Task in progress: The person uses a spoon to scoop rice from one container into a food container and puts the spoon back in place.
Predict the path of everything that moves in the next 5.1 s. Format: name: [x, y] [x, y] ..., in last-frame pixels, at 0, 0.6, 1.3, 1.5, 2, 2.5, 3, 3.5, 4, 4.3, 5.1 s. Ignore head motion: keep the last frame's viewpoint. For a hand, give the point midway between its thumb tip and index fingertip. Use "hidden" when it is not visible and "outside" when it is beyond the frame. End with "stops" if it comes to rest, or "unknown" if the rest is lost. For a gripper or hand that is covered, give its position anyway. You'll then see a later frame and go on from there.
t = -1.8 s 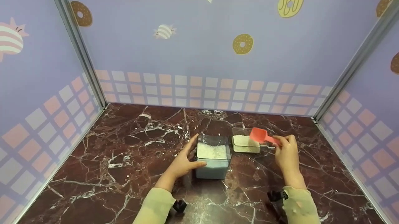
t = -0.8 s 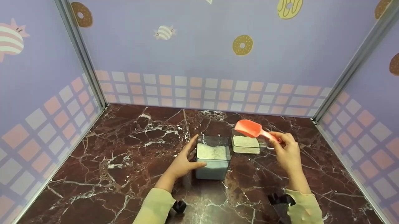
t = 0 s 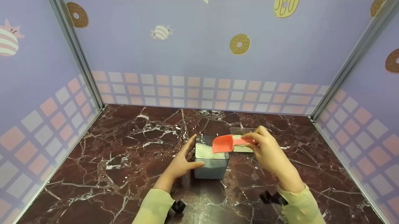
red plastic scoop: [228, 143] [221, 149] [221, 152] [221, 152] [220, 152] [214, 152] [214, 153] [214, 153] [214, 152] [214, 152] [215, 149]
right hand: [242, 139] [223, 137] [225, 143] [226, 144] [229, 145] [221, 148] [221, 149] [221, 150] [222, 150] [222, 150] [226, 149]

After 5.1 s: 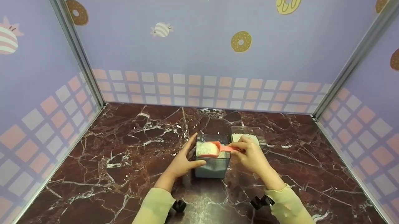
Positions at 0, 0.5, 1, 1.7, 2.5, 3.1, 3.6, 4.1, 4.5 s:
red plastic scoop: [216, 148] [217, 146] [219, 145] [233, 136] [256, 136] [258, 139] [263, 138] stops
right hand: [227, 148] [228, 146] [231, 144] [247, 137] [266, 137] [269, 138] [273, 138] stops

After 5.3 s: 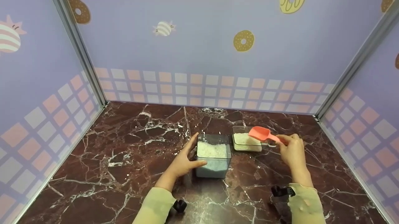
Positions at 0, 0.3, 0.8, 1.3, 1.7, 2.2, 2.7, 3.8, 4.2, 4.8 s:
red plastic scoop: [264, 134] [263, 134] [263, 129] [256, 128] [245, 134] [229, 142] [222, 146] [213, 148] [215, 148] [216, 145]
right hand: [275, 137] [275, 137] [275, 134] [268, 132] [259, 137] [243, 140] [232, 141] [221, 144] [224, 145] [228, 143]

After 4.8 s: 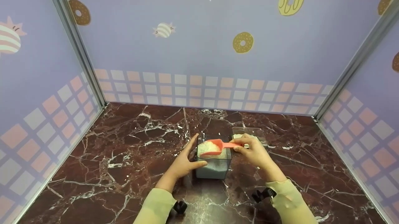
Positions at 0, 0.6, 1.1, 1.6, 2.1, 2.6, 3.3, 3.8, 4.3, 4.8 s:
red plastic scoop: [216, 146] [221, 144] [227, 139] [244, 133] [256, 134] [258, 137] [265, 138] [265, 136] [265, 136] [262, 132]
right hand: [228, 144] [233, 143] [238, 139] [256, 135] [267, 136] [268, 136] [273, 137] stops

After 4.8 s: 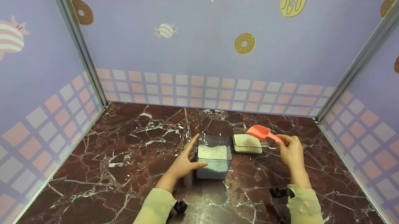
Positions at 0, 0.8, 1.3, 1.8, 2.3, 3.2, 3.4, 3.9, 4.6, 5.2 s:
red plastic scoop: [263, 133] [240, 138] [225, 149] [220, 154] [213, 155] [215, 152] [215, 152] [216, 150] [220, 146] [230, 138]
right hand: [274, 135] [255, 138] [234, 142] [228, 147] [218, 151] [224, 149] [225, 148] [227, 147] [232, 144] [241, 138]

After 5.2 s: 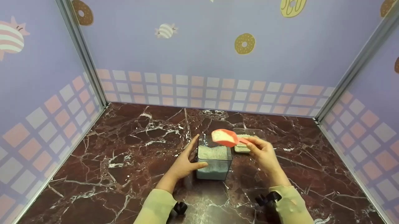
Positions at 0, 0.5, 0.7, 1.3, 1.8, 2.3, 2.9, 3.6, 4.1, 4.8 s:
red plastic scoop: [230, 139] [249, 131] [255, 129] [268, 135] [271, 138] [270, 138] [268, 133] [259, 130] [236, 143] [221, 150]
right hand: [241, 138] [260, 132] [267, 132] [279, 136] [280, 137] [279, 137] [280, 135] [272, 133] [250, 139] [229, 143]

